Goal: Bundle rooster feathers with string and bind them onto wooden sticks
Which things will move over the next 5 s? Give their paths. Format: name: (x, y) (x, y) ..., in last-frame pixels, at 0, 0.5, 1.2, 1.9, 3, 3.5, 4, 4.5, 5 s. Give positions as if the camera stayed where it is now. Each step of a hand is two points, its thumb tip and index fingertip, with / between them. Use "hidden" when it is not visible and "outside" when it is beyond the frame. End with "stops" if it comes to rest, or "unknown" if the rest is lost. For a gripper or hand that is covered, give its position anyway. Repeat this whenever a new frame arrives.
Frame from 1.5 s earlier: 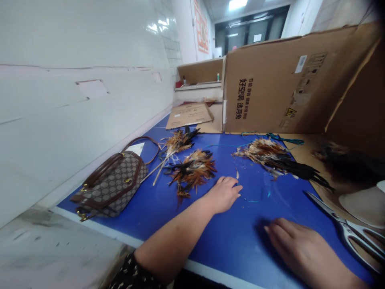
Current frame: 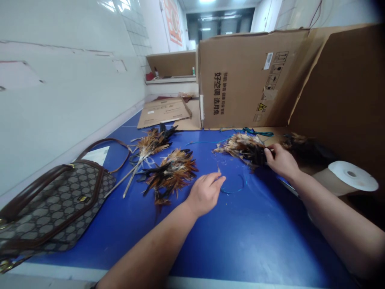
bunch of black feathers: (268, 153) (270, 151) (272, 148) hidden (229, 183) (215, 207) (214, 208) (213, 210) (213, 215)
left hand: (218, 186)/(226, 179) (218, 186)/(225, 179) (219, 186)/(225, 179) (222, 185)/(226, 180) (228, 184)/(228, 188) (217, 174)/(216, 182) (217, 175)/(220, 178) (217, 176)/(218, 182) (219, 177)/(222, 186)
right hand: (265, 151)/(267, 150) (266, 156)/(269, 148) (272, 156)/(273, 154) unknown

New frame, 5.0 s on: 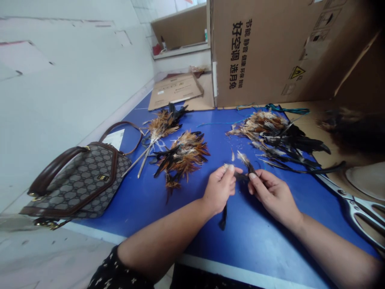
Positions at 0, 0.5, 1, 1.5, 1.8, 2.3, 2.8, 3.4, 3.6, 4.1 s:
bunch of black feathers: (224, 207) (226, 209) (225, 208) (225, 204) (229, 197) (226, 204) (224, 205) (227, 198) (232, 197) (227, 214)
left hand: (234, 164)/(237, 174) (235, 164)/(235, 173) (238, 166)/(229, 178) (234, 167)/(225, 175) (222, 163)/(219, 173) (230, 160)/(229, 170) (233, 162)/(232, 166) (225, 159)/(227, 174) (230, 162)/(236, 169) (242, 170)/(241, 182)
right hand: (249, 176)/(251, 187) (246, 181)/(247, 189) (249, 178)/(250, 189) (253, 175)/(253, 179) (256, 172)/(258, 176) (255, 174)/(257, 177) (255, 175)/(256, 179) (252, 177)/(253, 182) (243, 185)/(245, 191) (254, 177)/(249, 174)

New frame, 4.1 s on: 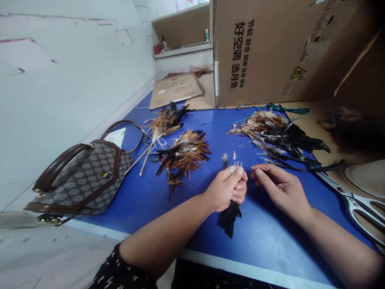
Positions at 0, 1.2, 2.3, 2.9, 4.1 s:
bunch of black feathers: (230, 210) (225, 219) (225, 218) (219, 194) (217, 199)
small grey-brown feather: (225, 160) (225, 160) (225, 160) (226, 152) (227, 161)
left hand: (245, 167)/(243, 179) (264, 193)/(249, 196) (263, 189)/(257, 199) (220, 153)/(224, 161) (227, 161)/(227, 170)
right hand: (256, 174)/(251, 172) (247, 183)/(242, 181) (242, 158)/(237, 157) (233, 151)/(232, 154) (236, 162)/(232, 165)

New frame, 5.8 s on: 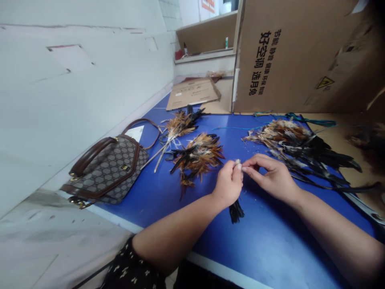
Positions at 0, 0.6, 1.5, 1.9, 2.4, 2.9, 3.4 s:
bunch of black feathers: (236, 204) (233, 205) (231, 199) (230, 197) (239, 205) (231, 213) (233, 215)
short teal string: hidden hidden (250, 185) (259, 175) (261, 187) (267, 188) (273, 194)
right hand: (245, 168)/(244, 169) (248, 164)/(248, 166) (251, 185)/(256, 185) (263, 178)/(263, 181) (262, 193)/(260, 194) (272, 190)/(269, 191) (275, 192)/(276, 197)

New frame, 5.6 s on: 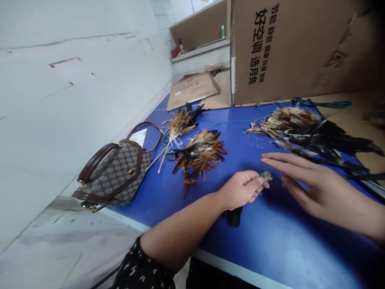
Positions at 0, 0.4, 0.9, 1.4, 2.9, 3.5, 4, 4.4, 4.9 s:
bunch of black feathers: (237, 210) (235, 213) (239, 194) (249, 205) (250, 219) (250, 221) (249, 210) (252, 203) (258, 205)
short teal string: (260, 193) (283, 180) (281, 215) stops
long black feather: hidden hidden (348, 176) (350, 178) (307, 188) (309, 193) (293, 194) (295, 208) (303, 235)
left hand: (269, 178)/(266, 188) (270, 188)/(266, 197) (244, 156)/(242, 163) (257, 166)/(257, 174) (273, 180)/(269, 192) (275, 181)/(269, 195) (265, 171)/(266, 180) (259, 169)/(265, 174) (264, 173)/(271, 174)
right hand: (285, 188)/(268, 173) (287, 175)/(283, 179) (285, 197)/(278, 196) (296, 168)/(297, 172) (280, 180)/(277, 183) (276, 180)/(273, 184) (275, 191)/(268, 188) (275, 181)/(271, 184) (267, 180)/(265, 187)

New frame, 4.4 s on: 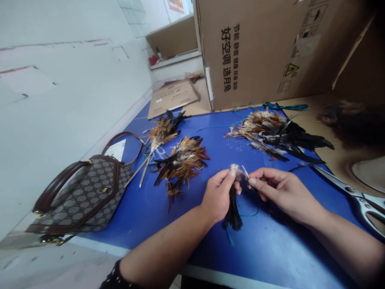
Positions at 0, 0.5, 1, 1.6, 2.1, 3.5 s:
bunch of black feathers: (232, 206) (237, 207) (237, 207) (220, 178) (203, 179) (235, 184)
short teal string: (250, 215) (250, 215) (250, 215) (250, 215) (250, 215) (272, 228)
long black feather: (266, 206) (273, 230) (270, 231) (243, 185) (223, 192) (206, 188)
left hand: (236, 171)/(243, 175) (240, 175)/(247, 174) (242, 176)/(251, 179) (208, 152)/(212, 158) (199, 150)/(203, 152) (238, 181)/(241, 186)
right hand: (250, 181)/(248, 184) (243, 181)/(244, 187) (244, 184)/(245, 189) (250, 190)/(251, 194) (260, 182)/(256, 179) (242, 187)/(244, 179)

